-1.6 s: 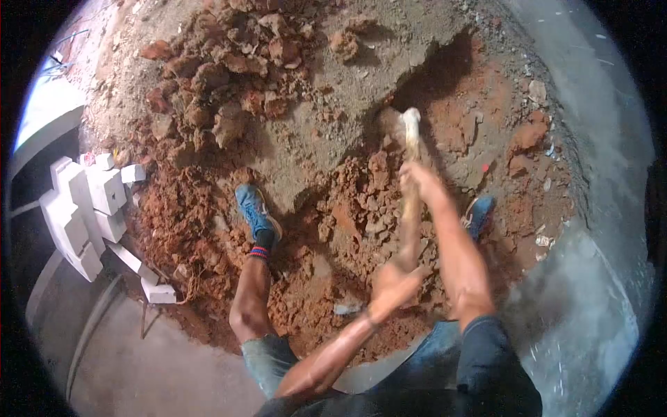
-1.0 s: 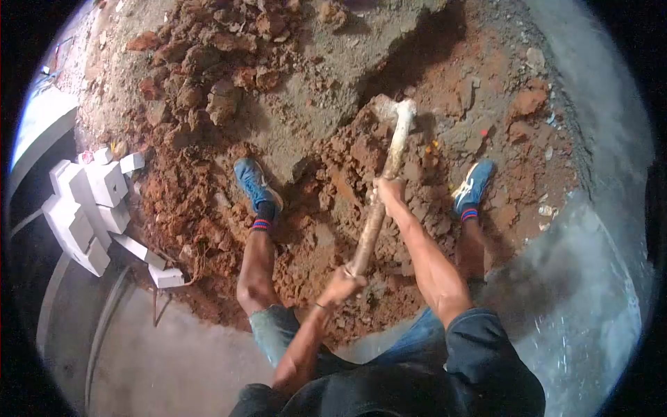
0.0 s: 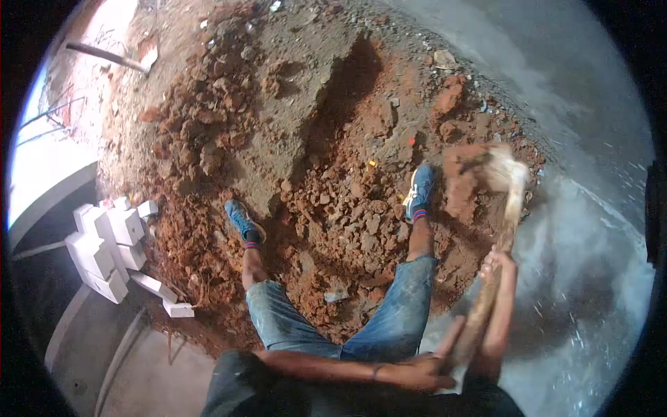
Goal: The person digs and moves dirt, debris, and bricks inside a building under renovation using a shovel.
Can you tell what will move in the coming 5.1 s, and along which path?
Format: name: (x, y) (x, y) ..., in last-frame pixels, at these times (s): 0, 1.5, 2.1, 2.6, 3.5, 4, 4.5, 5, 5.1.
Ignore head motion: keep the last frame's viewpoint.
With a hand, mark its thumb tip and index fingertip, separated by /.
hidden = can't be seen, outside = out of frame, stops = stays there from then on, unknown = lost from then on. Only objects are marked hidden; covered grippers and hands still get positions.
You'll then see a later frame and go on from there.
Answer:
wooden-handled digging hoe (shovel): (504, 242) (497, 176) (439, 174) (523, 144) (302, 199) (382, 206) (536, 215) (493, 170) (505, 177)
left hand: (446, 377)/(453, 325) (444, 175)/(442, 170) (383, 273)/(378, 258) (414, 142)/(414, 123) (285, 274)/(285, 272) (414, 335)/(395, 273) (433, 246)/(427, 238) (434, 207)/(428, 199) (434, 207)/(429, 200)
right hand: (490, 247)/(489, 242) (481, 172)/(477, 172) (418, 195)/(416, 198) (607, 153)/(594, 146) (293, 212)/(298, 211) (395, 215)/(394, 217) (508, 223)/(511, 216) (476, 170)/(476, 170) (485, 176)/(485, 175)

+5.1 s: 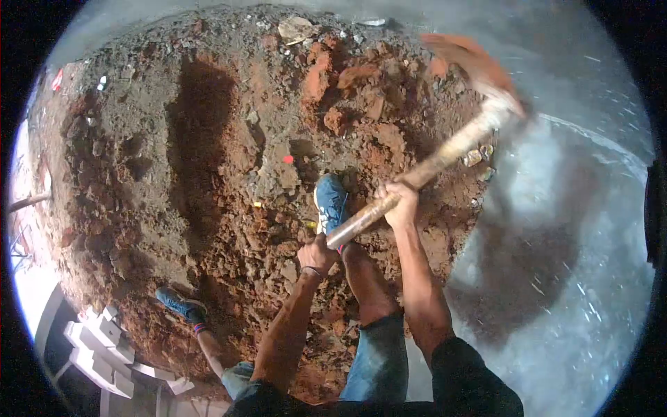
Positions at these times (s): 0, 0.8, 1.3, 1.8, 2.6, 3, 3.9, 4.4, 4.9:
wooden-handled digging hoe (shovel): (432, 166) hidden (189, 302) (138, 291) (187, 329) (397, 395) (225, 315) (124, 330) (196, 309)
left hand: (335, 249)/(325, 240) (215, 379)/(198, 358) (212, 355)/(211, 351) (131, 320)/(137, 319) outside/(248, 415) outside (252, 400)/(242, 388) (176, 320)/(169, 304) (212, 372)/(211, 372)

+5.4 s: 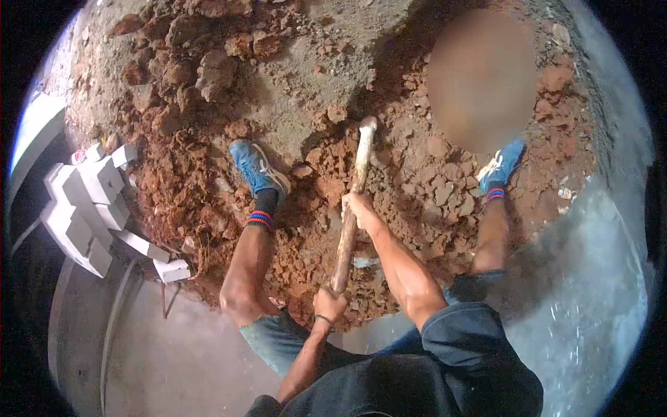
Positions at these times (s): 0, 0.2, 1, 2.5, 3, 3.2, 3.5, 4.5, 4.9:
wooden-handled digging hoe (shovel): (356, 192) (399, 209) (592, 278) (425, 117) (409, 200) (479, 158) (518, 41) hidden (476, 67)
left hand: (350, 294)/(336, 293) (434, 317)/(405, 294) (503, 335)/(508, 311) (376, 229)/(367, 215) (374, 318)/(367, 312) (399, 287)/(392, 276) (473, 132)/(460, 119) (568, 128)/(572, 110) (469, 162)/(453, 155)
right hand: (346, 197)/(347, 200) (386, 203)/(389, 208) (578, 282)/(575, 282) (408, 125)/(407, 127) (388, 227)/(390, 225) (449, 194)/(452, 190) (503, 32)/(500, 37) unknown

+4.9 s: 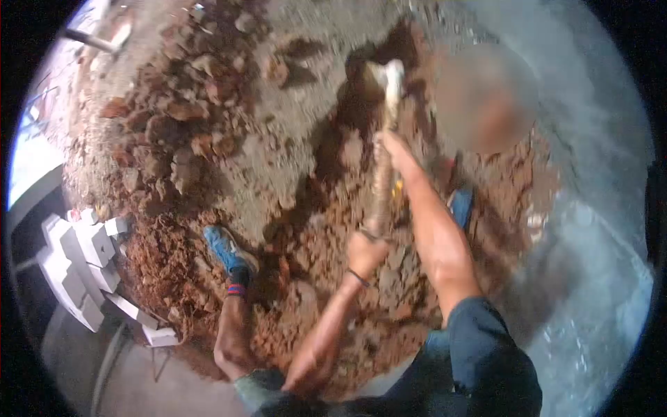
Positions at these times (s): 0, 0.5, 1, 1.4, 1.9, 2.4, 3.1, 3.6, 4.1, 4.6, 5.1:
wooden-handled digging hoe (shovel): (388, 141) (369, 227) (596, 172) (370, 132) (358, 228) (469, 283) (374, 130) (375, 141) (361, 196) (336, 226) (408, 261)
left hand: (384, 233)/(374, 229) (331, 334)/(322, 328) (433, 261)/(434, 247) (351, 233)/(348, 226) (350, 350)/(337, 340) (494, 412)/(462, 347) (369, 237)/(363, 226) (365, 253)/(352, 255) (359, 313)/(349, 308) (342, 328)/(331, 323) (479, 372)/(440, 330)
right hand: (374, 133)/(374, 137) (344, 265)/(344, 263) (564, 176)/(568, 166) (363, 140)/(364, 142) (344, 251)/(346, 247) (444, 246)/(449, 255) (365, 129)/(366, 134) (364, 149)/(365, 150) (352, 205)/(353, 207) (327, 231)/(327, 230) (383, 249)/(390, 254)

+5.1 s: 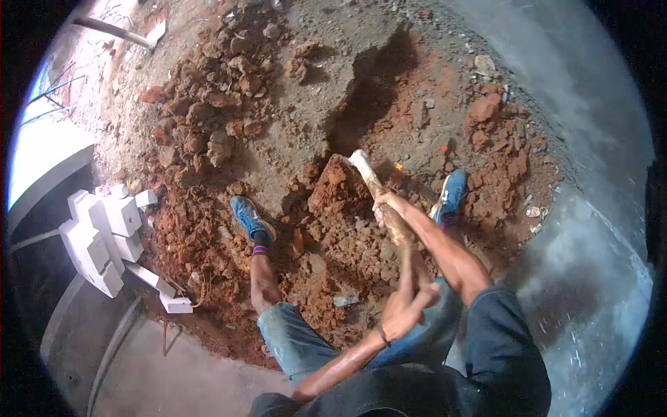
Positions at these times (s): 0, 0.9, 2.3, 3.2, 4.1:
wooden-handled digging hoe (shovel): (386, 206) (565, 317) (377, 114) (374, 171) (563, 285)
left hand: (436, 287)/(407, 256) (479, 272)/(481, 261) (353, 191)/(349, 191) (392, 241)/(393, 244) (471, 268)/(470, 256)
right hand: (373, 205)/(378, 209) (554, 292)/(556, 290) (363, 125)/(365, 128) (367, 171)/(369, 178) (561, 273)/(557, 267)

